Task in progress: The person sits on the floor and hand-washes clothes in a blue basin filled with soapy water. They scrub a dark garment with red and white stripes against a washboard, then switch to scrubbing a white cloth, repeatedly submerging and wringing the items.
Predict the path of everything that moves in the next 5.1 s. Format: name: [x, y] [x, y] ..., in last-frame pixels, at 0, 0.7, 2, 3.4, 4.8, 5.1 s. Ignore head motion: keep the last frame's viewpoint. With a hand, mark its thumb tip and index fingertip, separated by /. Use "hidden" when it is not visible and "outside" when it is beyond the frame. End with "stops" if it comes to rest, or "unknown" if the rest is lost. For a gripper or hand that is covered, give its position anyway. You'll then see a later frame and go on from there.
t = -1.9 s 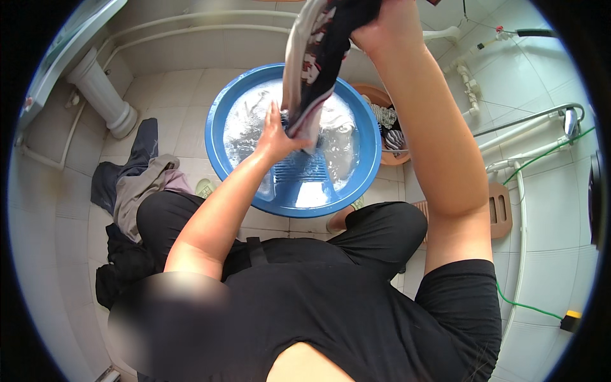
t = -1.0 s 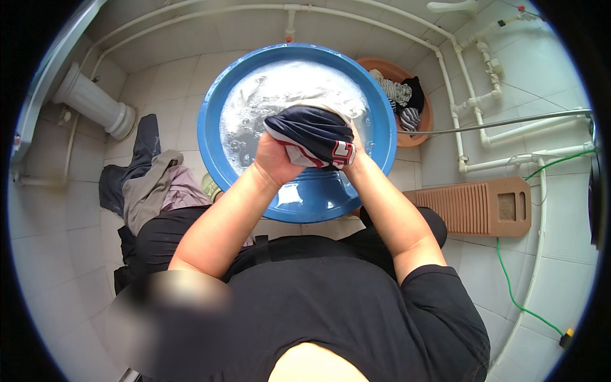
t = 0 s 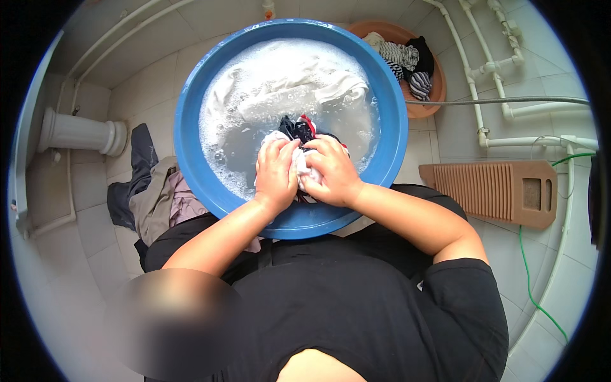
dark garment with red and white stripes: [300, 153] [303, 158] [299, 166] [295, 156] [287, 111] [285, 113]
left hand: [291, 160]/[289, 134] [293, 157]/[290, 149] [290, 140]/[285, 140] [280, 129]/[273, 127] [264, 112]/[249, 114] [267, 133]/[266, 122]
right hand: [304, 174]/[308, 160] [301, 164]/[310, 155] [295, 146]/[304, 143] [292, 132]/[300, 123] [304, 92]/[316, 88] [312, 102]/[323, 89]

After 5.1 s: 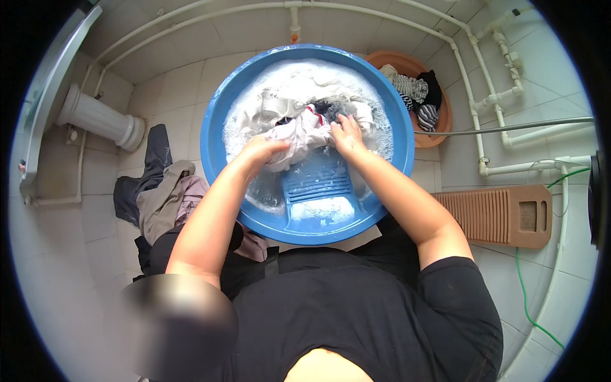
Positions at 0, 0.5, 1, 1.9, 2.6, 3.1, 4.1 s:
dark garment with red and white stripes: [305, 132] [347, 159] [316, 168] [311, 180] [313, 181] [322, 190] [318, 178]
left hand: [289, 146]/[289, 137] [341, 199]/[358, 168] [281, 125]/[310, 128] [316, 189]/[311, 165] [307, 154]/[303, 153] [312, 176]/[309, 173] [304, 155]/[300, 156]
right hand: [331, 125]/[341, 114] [362, 136]/[331, 135] [331, 152]/[307, 158] [312, 203]/[321, 170] [308, 166]/[316, 156] [318, 186]/[325, 177] [312, 156]/[320, 157]

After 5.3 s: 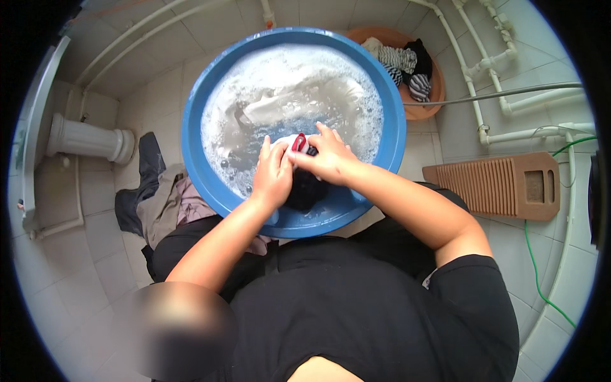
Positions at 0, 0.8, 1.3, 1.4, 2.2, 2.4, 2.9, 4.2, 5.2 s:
dark garment with red and white stripes: [304, 174] [307, 190] [298, 174] [301, 166] [414, 81] stops
white cloth: [286, 100] [286, 100] [286, 100] [286, 100] [286, 100] [286, 100] [274, 108] [277, 104] [287, 130]
left hand: [290, 155]/[287, 145] [296, 152]/[296, 154] [277, 132]/[286, 135] [279, 124]/[299, 133] [265, 160]/[273, 156] [265, 160]/[274, 157] [263, 147]/[272, 144] [210, 138]/[240, 117] [288, 127]/[267, 111]
right hand: [292, 160]/[307, 145] [300, 157]/[309, 156] [303, 189]/[296, 137] [312, 172]/[307, 141] [422, 65]/[414, 64] [353, 77]/[349, 73] [294, 116]/[295, 97] [319, 72]/[298, 75] [296, 124]/[309, 106]

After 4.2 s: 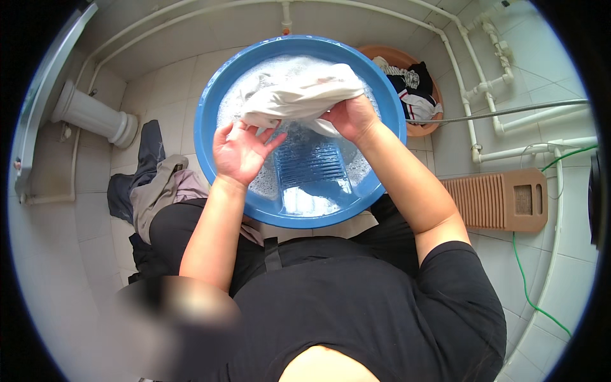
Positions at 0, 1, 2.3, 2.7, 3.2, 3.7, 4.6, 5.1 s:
white cloth: [299, 95] [296, 129] [296, 141] [307, 163] [305, 160] [303, 176] [304, 156] [301, 164]
left hand: [230, 119]/[260, 106] [297, 126]/[278, 110] [284, 117]/[274, 109] [305, 138]/[305, 140] [300, 133]/[292, 135] [303, 161]/[299, 158] [292, 137]/[287, 137] [286, 130]/[278, 130]
right hand: [337, 75]/[317, 75] [305, 124]/[318, 110] [302, 143]/[300, 140] [310, 149]/[311, 136] [303, 141]/[311, 143] [310, 178]/[316, 171] [305, 140]/[317, 132] [305, 134]/[315, 127]

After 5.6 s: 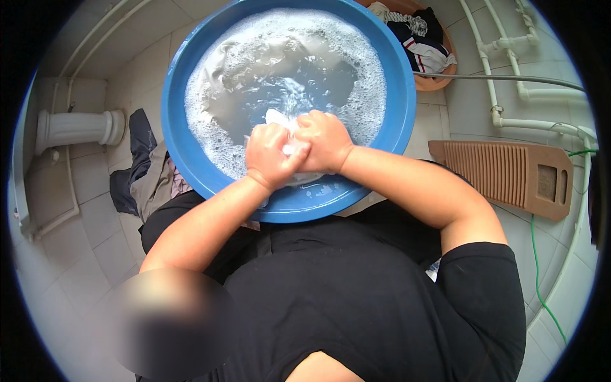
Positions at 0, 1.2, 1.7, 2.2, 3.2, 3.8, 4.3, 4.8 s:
white cloth: [291, 145] [276, 97] [275, 98] [287, 123] [290, 144] [288, 147] [289, 135] [285, 134]
left hand: [307, 146]/[286, 143] [270, 110]/[245, 99] [231, 83]/[254, 80] [241, 93]/[273, 94] [277, 126]/[276, 120] [296, 153]/[283, 135] [281, 114]/[278, 110] [272, 105]/[269, 110]
right hand: [291, 157]/[302, 145] [286, 89]/[295, 65] [281, 76]/[256, 87] [301, 111]/[291, 104] [292, 144]/[304, 128] [298, 164]/[304, 139] [287, 133]/[301, 110] [279, 130]/[289, 108]

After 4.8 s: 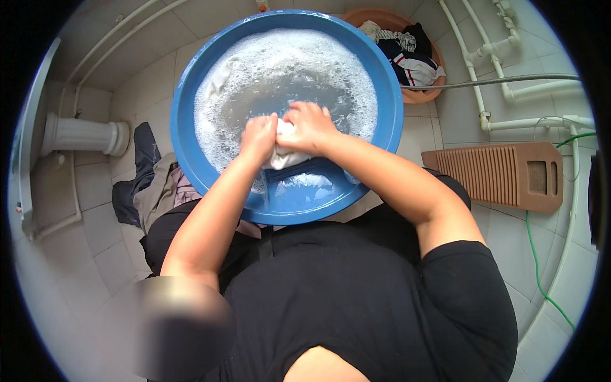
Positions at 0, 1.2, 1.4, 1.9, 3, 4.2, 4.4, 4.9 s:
white cloth: [285, 145] [293, 165] [289, 133] [276, 100] [290, 145] [298, 170] [291, 146] [295, 147]
left hand: [274, 119]/[271, 124] [292, 136]/[287, 145] [244, 113]/[267, 120] [274, 126]/[259, 114] [270, 113]/[291, 121] [291, 145]/[285, 145] [278, 119]/[271, 124] [283, 119]/[279, 123]
right hand: [281, 141]/[289, 121] [285, 160]/[296, 148] [297, 107]/[301, 116] [292, 114]/[293, 92] [293, 121]/[293, 104] [294, 159]/[300, 149] [285, 130]/[297, 121] [288, 137]/[300, 124]

